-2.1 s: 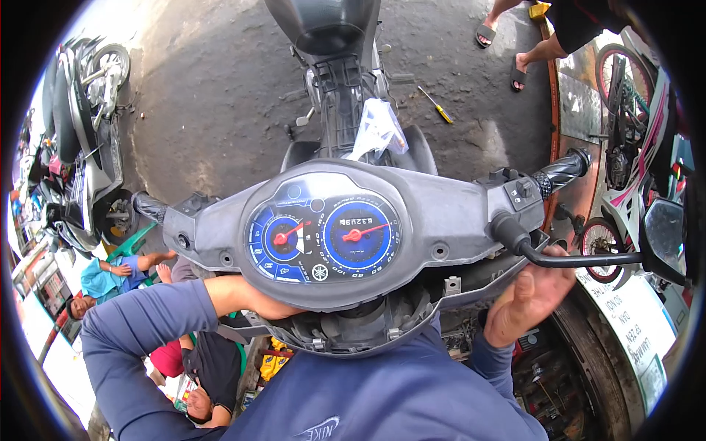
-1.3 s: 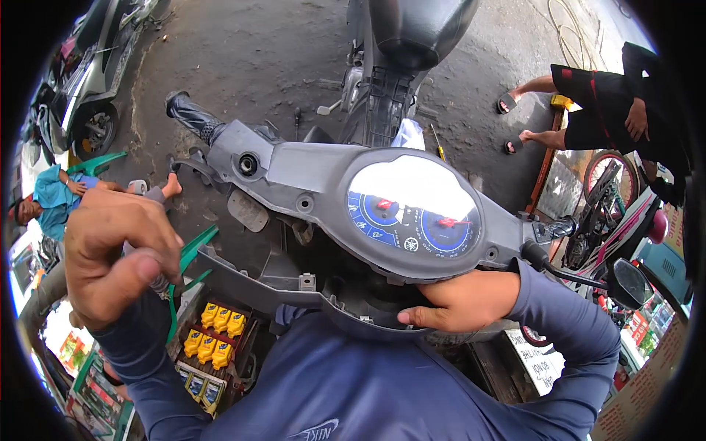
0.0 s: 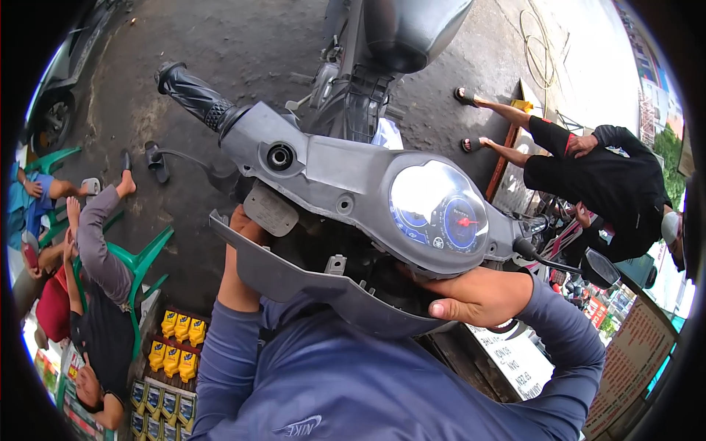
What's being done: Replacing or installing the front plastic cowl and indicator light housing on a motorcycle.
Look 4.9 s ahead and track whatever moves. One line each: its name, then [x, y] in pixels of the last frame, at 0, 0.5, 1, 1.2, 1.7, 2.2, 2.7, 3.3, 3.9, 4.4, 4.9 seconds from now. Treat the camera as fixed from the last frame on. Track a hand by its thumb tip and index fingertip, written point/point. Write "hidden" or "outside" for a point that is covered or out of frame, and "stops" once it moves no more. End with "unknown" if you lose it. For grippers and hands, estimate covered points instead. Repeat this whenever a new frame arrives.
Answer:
gray front handlebar cowl with headlight: [331, 298] [381, 316] stops
left hand: [264, 203]/[274, 189] [385, 334]/[394, 256] [346, 333]/[384, 269] [340, 323]/[367, 266] [339, 321]/[350, 267] [343, 320]/[351, 266] [341, 316]/[347, 257] [345, 322]/[363, 257] [336, 319]/[355, 262] [337, 322]/[330, 272] [332, 322]/[331, 272]
right hand: [434, 313]/[414, 284] [420, 312]/[406, 275] [420, 334]/[399, 258] [419, 331]/[420, 264] [420, 330]/[428, 275] unknown

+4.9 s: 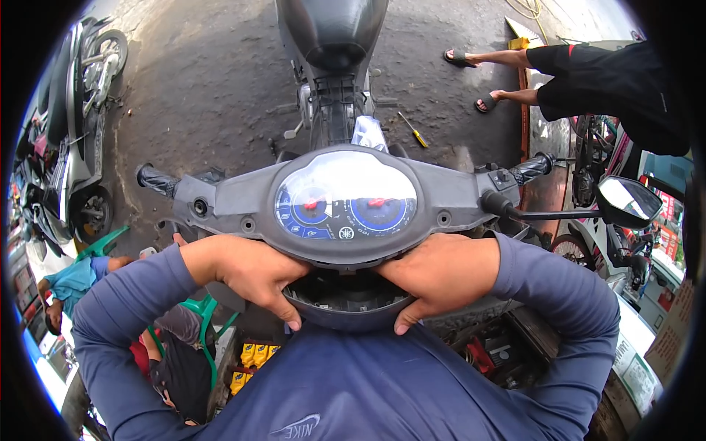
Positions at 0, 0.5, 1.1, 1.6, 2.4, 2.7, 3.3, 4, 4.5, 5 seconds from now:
left hand: [296, 328]/[307, 283] [299, 326]/[310, 280] [299, 331]/[321, 283] [305, 331]/[334, 278] [308, 332]/[336, 275] [306, 331]/[341, 272] [307, 328]/[341, 274] [303, 327]/[332, 276] [306, 328]/[349, 278] [310, 329]/[343, 306]
right hand: [405, 326]/[379, 265] [406, 325]/[370, 263] [409, 324]/[366, 262] [414, 320]/[373, 266] [420, 315]/[379, 269] [421, 313]/[377, 269] [419, 310]/[367, 264] [421, 314]/[393, 284] [423, 314]/[391, 290] [420, 312]/[391, 297]

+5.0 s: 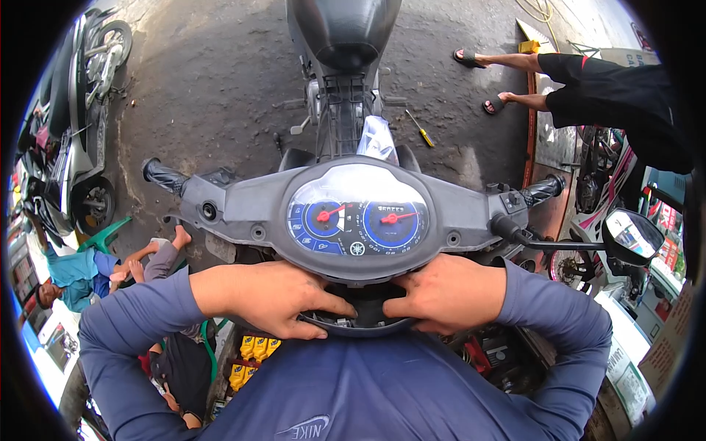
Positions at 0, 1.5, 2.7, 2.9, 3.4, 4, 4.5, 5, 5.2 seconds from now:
gray front handlebar cowl with headlight: [357, 332] [356, 279] [358, 273] [358, 271] [360, 269] [357, 313] [366, 317] [355, 285] [362, 281]
left hand: [318, 336]/[351, 314] [245, 188]/[256, 178] [200, 188]/[210, 149] [193, 188]/[201, 148] [218, 185]/[236, 154] [206, 209]/[230, 185] [208, 205]/[212, 165] [195, 196]/[204, 153] [197, 181]/[215, 162]
right hand: [425, 321]/[397, 306] [421, 302]/[479, 252] [434, 291]/[491, 239] [430, 289]/[488, 238] [431, 291]/[490, 238] [430, 304]/[488, 255] [430, 306]/[489, 255] [435, 296]/[496, 245] [522, 231]/[536, 205]

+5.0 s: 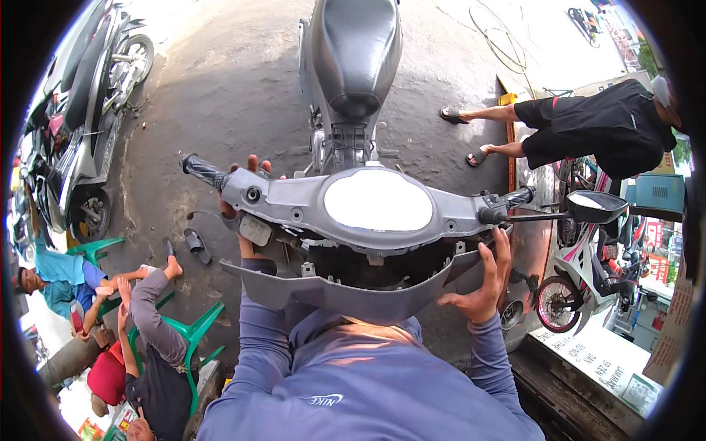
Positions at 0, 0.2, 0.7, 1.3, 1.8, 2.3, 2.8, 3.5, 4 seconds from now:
gray front handlebar cowl with headlight: [359, 301] [367, 293] [369, 282] [367, 282] [372, 264] [376, 278] [369, 283] [370, 289] [368, 282]
left hand: [219, 200]/[234, 165] [218, 193]/[236, 180] [193, 258]/[193, 245] [255, 249]/[248, 242] [230, 257]/[243, 241] [263, 252]/[261, 231] [264, 236]/[256, 213] [252, 212]/[255, 190] [253, 205]/[263, 184]
right hand: [436, 297]/[483, 242] [503, 232]/[512, 211] [490, 202]/[491, 185] [485, 177]/[481, 173] [493, 183]/[490, 181] [531, 227]/[526, 212] [490, 244]/[466, 221] [493, 249]/[470, 224] [487, 249]/[464, 220]

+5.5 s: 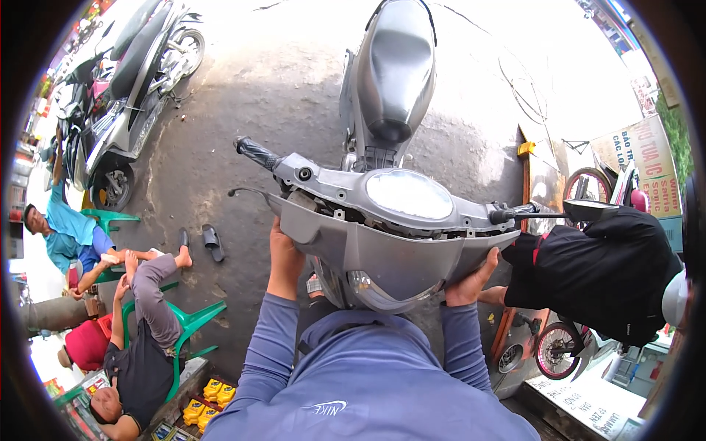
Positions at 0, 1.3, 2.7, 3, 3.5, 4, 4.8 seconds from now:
gray front handlebar cowl with headlight: [392, 262] [422, 243] [397, 244] [382, 256] [384, 260] [387, 253] [394, 252]
left hand: [301, 221]/[299, 211] [322, 209]/[324, 189] [303, 241]/[321, 218] [295, 242]/[309, 216] [302, 243]/[320, 219] [301, 239]/[320, 215] [282, 226]/[308, 205]
right hand: [499, 250]/[478, 231] [529, 239]/[506, 216] [472, 247]/[448, 227] [452, 252]/[431, 234] [458, 258]/[436, 239] [458, 238]/[447, 225] [468, 249]/[453, 231]

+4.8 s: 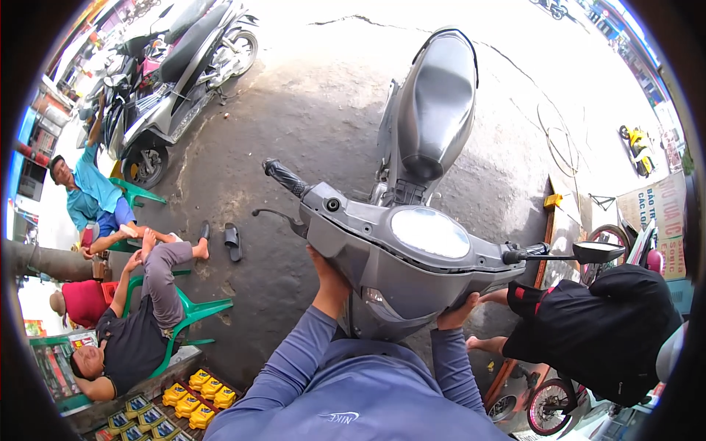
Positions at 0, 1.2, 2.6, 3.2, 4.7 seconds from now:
gray front handlebar cowl with headlight: [406, 287] [406, 286] [411, 280] [393, 275] [406, 280]
left hand: [305, 242]/[332, 228] [290, 222]/[316, 207] [422, 280]/[408, 241] [332, 265]/[351, 247] [445, 275]/[424, 219]
right hand: [477, 295]/[466, 276] [492, 281]/[474, 262] [466, 283]/[455, 262] [460, 295]/[452, 272] [474, 276]/[459, 252]

